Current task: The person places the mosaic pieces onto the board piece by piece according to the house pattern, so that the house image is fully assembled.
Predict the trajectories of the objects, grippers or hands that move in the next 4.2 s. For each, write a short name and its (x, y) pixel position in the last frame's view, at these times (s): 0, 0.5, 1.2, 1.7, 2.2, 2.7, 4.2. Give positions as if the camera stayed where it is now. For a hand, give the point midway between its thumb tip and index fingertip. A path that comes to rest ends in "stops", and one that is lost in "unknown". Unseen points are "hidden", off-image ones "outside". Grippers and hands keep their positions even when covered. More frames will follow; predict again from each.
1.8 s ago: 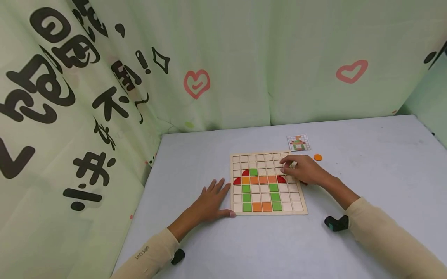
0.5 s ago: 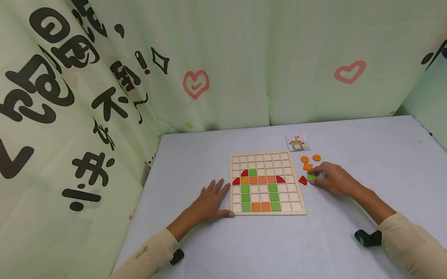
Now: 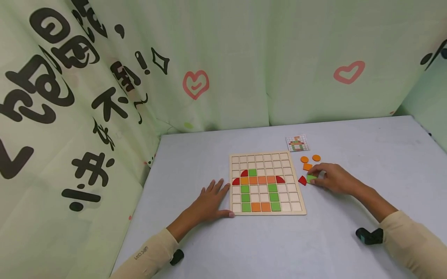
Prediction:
green square tile: (311, 178) (310, 177) (297, 173) (287, 172) (274, 171) (266, 171) (261, 172)
right hand: (313, 178) (313, 175) (302, 173) (292, 173) (279, 171) (271, 170) (276, 168)

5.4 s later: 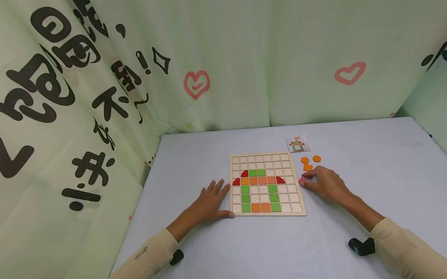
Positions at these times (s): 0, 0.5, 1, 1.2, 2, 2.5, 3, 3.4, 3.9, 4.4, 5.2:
red quarter-circle tile: (302, 181) (303, 180) (301, 180) (301, 179) (298, 179) (297, 178) (286, 174) (274, 171) (271, 170) stops
right hand: (306, 179) (304, 180) (305, 177) (305, 176) (301, 178) (299, 178) (287, 174) (276, 171) stops

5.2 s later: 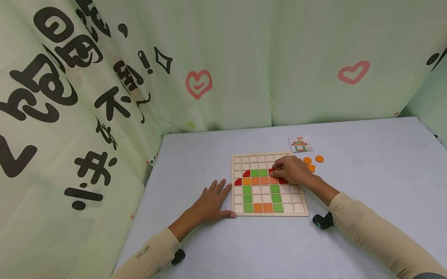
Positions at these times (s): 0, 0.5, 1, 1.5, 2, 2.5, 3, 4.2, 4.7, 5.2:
orange square tile: (312, 167) (312, 167) (311, 167) (311, 167) (311, 167) (309, 169) (302, 167) (275, 165) (271, 165) (267, 165)
right hand: (276, 172) (276, 172) (283, 169) (310, 165) (313, 167) (312, 167) (305, 167) (280, 165) (276, 164) (273, 163)

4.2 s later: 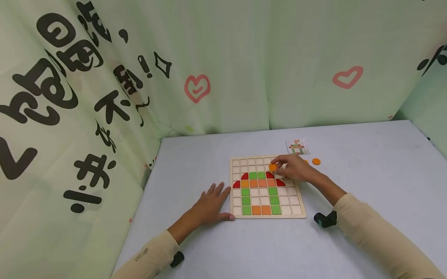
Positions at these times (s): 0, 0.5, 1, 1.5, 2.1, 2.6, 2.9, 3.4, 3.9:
orange square tile: (272, 167) (269, 167) (265, 167) (261, 167) stops
right hand: (277, 167) (274, 167) (270, 166) (267, 166) (265, 167) (266, 167) (265, 167) (279, 161) (306, 159)

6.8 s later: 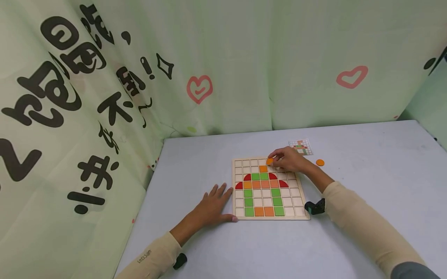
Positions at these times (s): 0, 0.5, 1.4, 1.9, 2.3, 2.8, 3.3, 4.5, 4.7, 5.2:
orange round tile: (320, 163) (320, 163) (320, 163) (320, 163) (320, 163) (320, 163) (321, 162) (305, 162) (301, 163) (286, 162)
right hand: (275, 161) (267, 161) (271, 160) (296, 157) (319, 157) (324, 159) (323, 162) (308, 161) (304, 163) (290, 162)

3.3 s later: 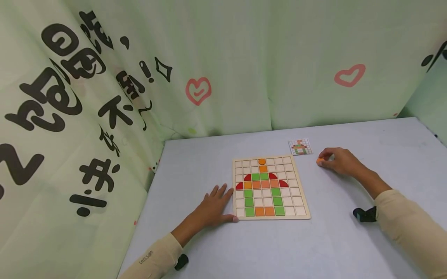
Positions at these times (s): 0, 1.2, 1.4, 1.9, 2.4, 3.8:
orange round tile: (321, 161) (305, 161) (300, 162) (286, 162) (277, 161) (270, 161)
right hand: (322, 160) (308, 161) (303, 162) (289, 162) (281, 161) (275, 161)

